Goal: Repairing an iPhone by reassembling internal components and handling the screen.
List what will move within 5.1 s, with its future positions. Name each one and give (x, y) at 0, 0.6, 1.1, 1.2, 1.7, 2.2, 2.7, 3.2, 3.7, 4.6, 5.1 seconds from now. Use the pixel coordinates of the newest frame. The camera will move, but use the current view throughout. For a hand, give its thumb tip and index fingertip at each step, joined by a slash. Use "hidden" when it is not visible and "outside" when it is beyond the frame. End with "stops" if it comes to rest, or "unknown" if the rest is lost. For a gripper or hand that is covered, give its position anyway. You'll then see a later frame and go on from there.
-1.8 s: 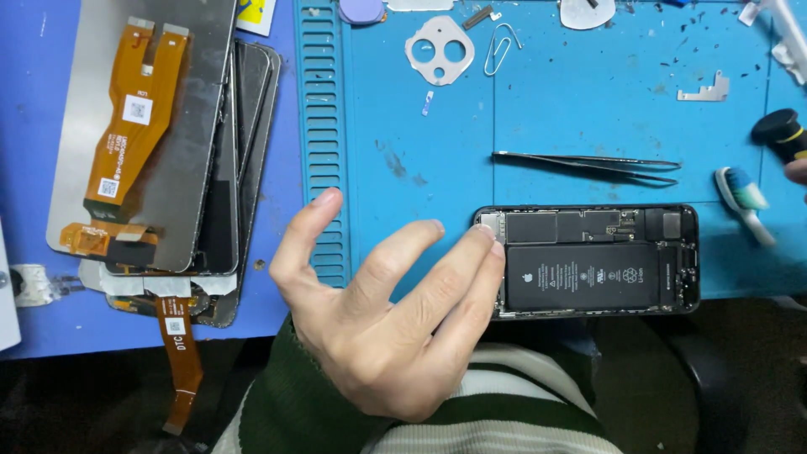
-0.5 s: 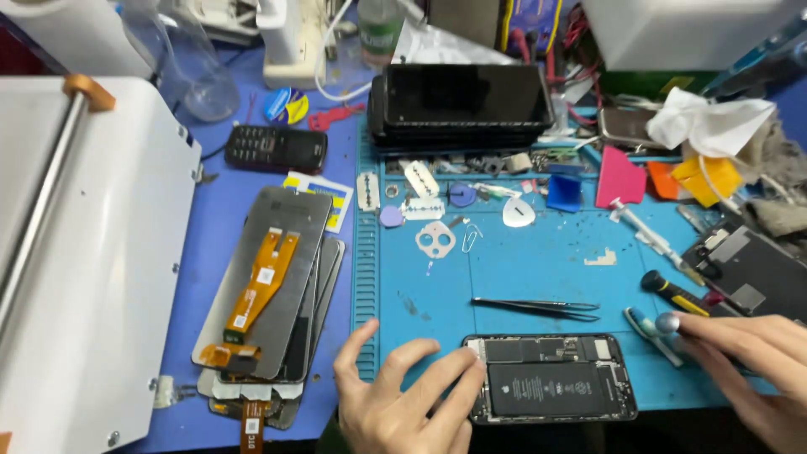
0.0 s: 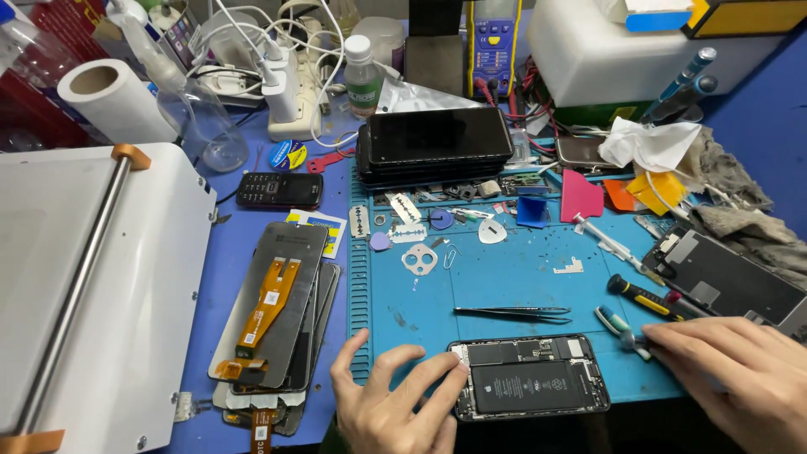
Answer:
black curved tweezers: (511, 313) (511, 313) (508, 314) (508, 316) (594, 249) (548, 268) (558, 264) (553, 265) (547, 263) (553, 284) (543, 364)
left hand: (439, 401)/(462, 371) (438, 402)/(464, 373) (438, 402)/(463, 374) (438, 401)/(463, 375) (436, 387)/(451, 367) (424, 363)/(438, 369) (437, 357)/(448, 365) (437, 360)/(449, 365) (437, 357)/(448, 365) (432, 354)/(442, 364) (416, 358)/(432, 358)
right hand: (662, 357)/(644, 332) (620, 349)/(607, 313) (540, 308)/(522, 300) (521, 325)/(515, 304) (587, 269)/(586, 248) (529, 268)/(539, 256) (536, 270)/(548, 255) (528, 266)/(545, 253) (524, 265)/(538, 252) (544, 289)/(548, 272) (533, 365)/(528, 352)

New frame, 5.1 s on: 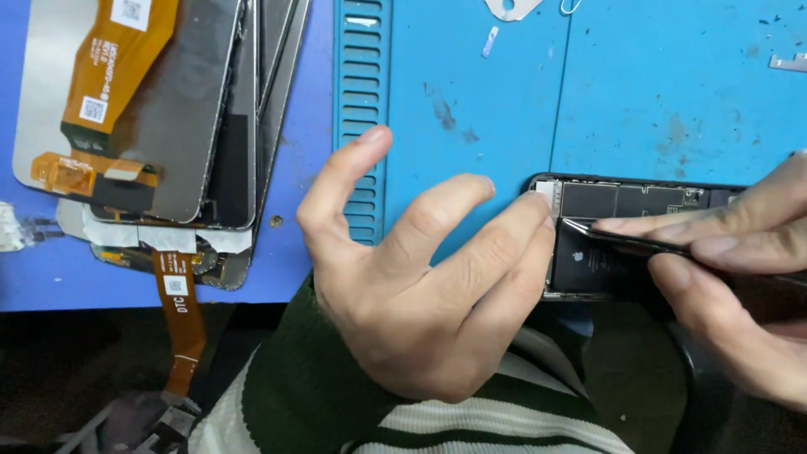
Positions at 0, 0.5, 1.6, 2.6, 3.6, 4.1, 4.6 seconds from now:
black curved tweezers: (687, 250) (680, 256) (775, 174) (626, 126) stops
dark gray screwdriver with silver cap: outside outside outside outside (738, 230) (704, 208) (700, 210)
left hand: (525, 243)/(539, 231) (510, 257)/(536, 233) (533, 250)/(552, 240) (618, 292)/(616, 264) (530, 238)/(525, 252) (504, 242)/(505, 250) (498, 243)/(505, 243)
right hand: (672, 250)/(674, 227) (660, 259)/(651, 249) (724, 234)/(693, 204) outside (771, 212)/(752, 202) (755, 211)/(699, 189) (753, 212)/(685, 191)

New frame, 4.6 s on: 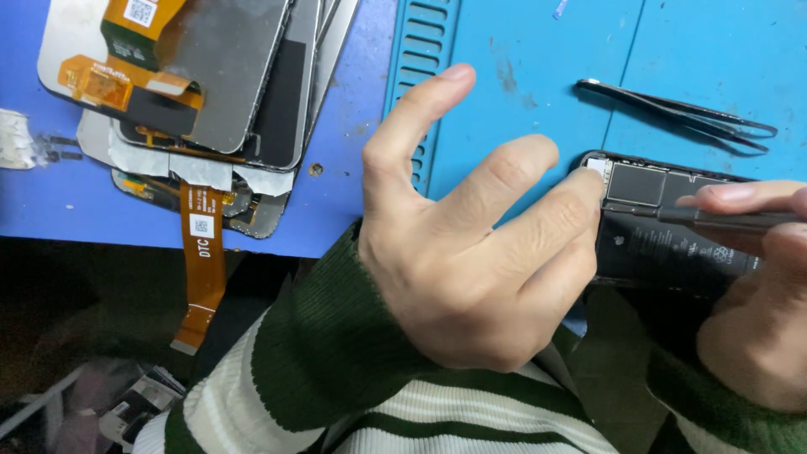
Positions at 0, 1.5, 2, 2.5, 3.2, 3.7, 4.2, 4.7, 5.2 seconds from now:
black curved tweezers: (677, 111) (677, 111) (677, 111) (677, 111) (677, 111) (677, 111) (677, 111) (645, 136) outside
dark gray screwdriver with silver cap: (744, 221) hidden (765, 229) (745, 247) (790, 252) outside outside outside (796, 187)
left hand: (573, 215)/(564, 222) (598, 209)/(582, 230) (580, 206)/(587, 208) (576, 205)/(577, 216) (593, 232)/(599, 208) (605, 270)/(651, 219) (659, 274)/(657, 245) (671, 287)/(664, 250) (672, 285)/(650, 256)

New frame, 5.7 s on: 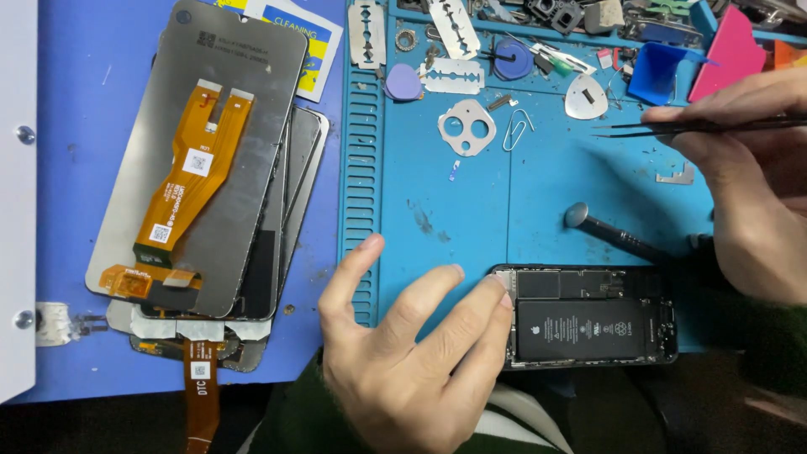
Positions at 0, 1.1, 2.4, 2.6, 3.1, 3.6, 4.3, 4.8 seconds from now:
black curved tweezers: (706, 126) (679, 139) (675, 137) (675, 137) (680, 165) (610, 276) (602, 279) (608, 282)
left hand: (498, 300)/(500, 315) (501, 286)/(498, 313) (500, 297)/(498, 317) (498, 303)/(499, 316) (495, 324)/(500, 312) (452, 330)/(467, 341) (441, 326)/(454, 345) (444, 328)/(457, 346)
right hand: (682, 112)/(659, 114) (660, 132)/(655, 134) (655, 133)/(657, 128) (654, 131)/(658, 128) (672, 161)/(673, 155) (604, 280)/(610, 270) (593, 283)/(597, 275) (610, 287)/(620, 273)

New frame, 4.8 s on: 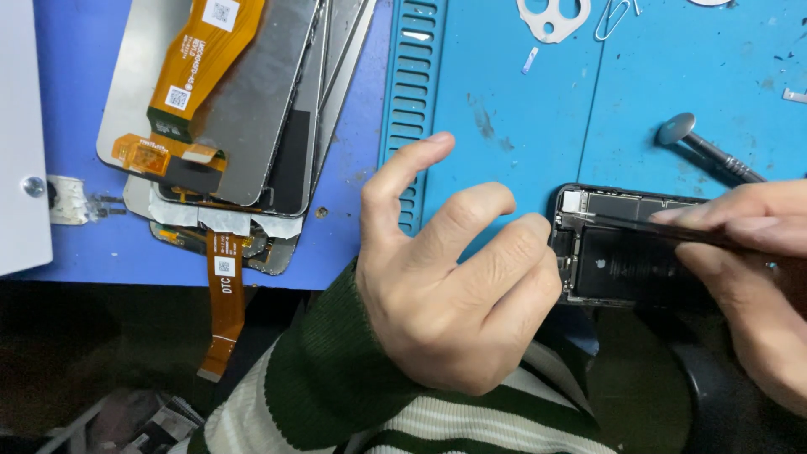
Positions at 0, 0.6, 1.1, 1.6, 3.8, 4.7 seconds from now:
black curved tweezers: (694, 235) (687, 134) (661, 172) (625, 151) stops
dark gray screwdriver with silver cap: (721, 158) (721, 158) (721, 158) (721, 158) hidden (701, 217)
left hand: (525, 250)/(526, 276) (539, 284)/(551, 287) (546, 295)/(559, 293) (536, 291)/(556, 293) (524, 265)/(533, 285) (505, 245)/(516, 287)
right hand: (695, 241)/(715, 225) (735, 156)/(718, 114) (685, 195)/(683, 153) (763, 169)/(768, 120) unknown

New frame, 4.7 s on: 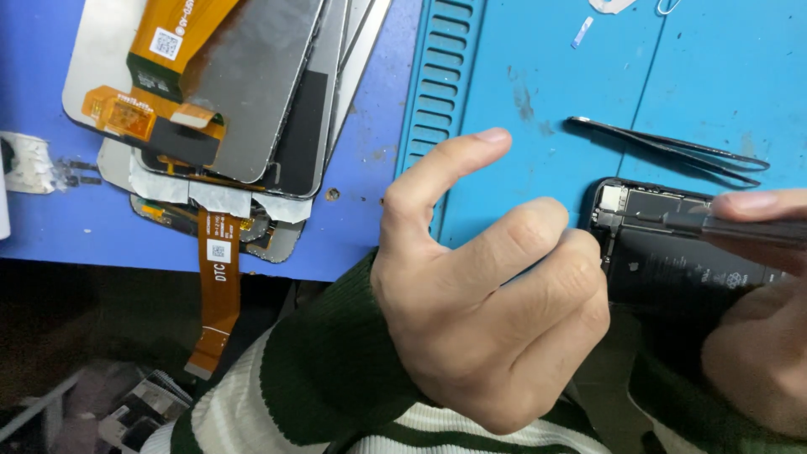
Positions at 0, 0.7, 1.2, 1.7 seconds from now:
dark gray screwdriver with silver cap: (744, 231) (748, 227) (750, 227) (759, 249)
left hand: (571, 257)/(565, 302) (578, 261)/(571, 299) (579, 259)/(570, 300) (574, 289)/(570, 306)
right hand: (724, 317)/(743, 331) (776, 297)/(739, 207) (750, 313)/(740, 200) (740, 341)/(760, 358)

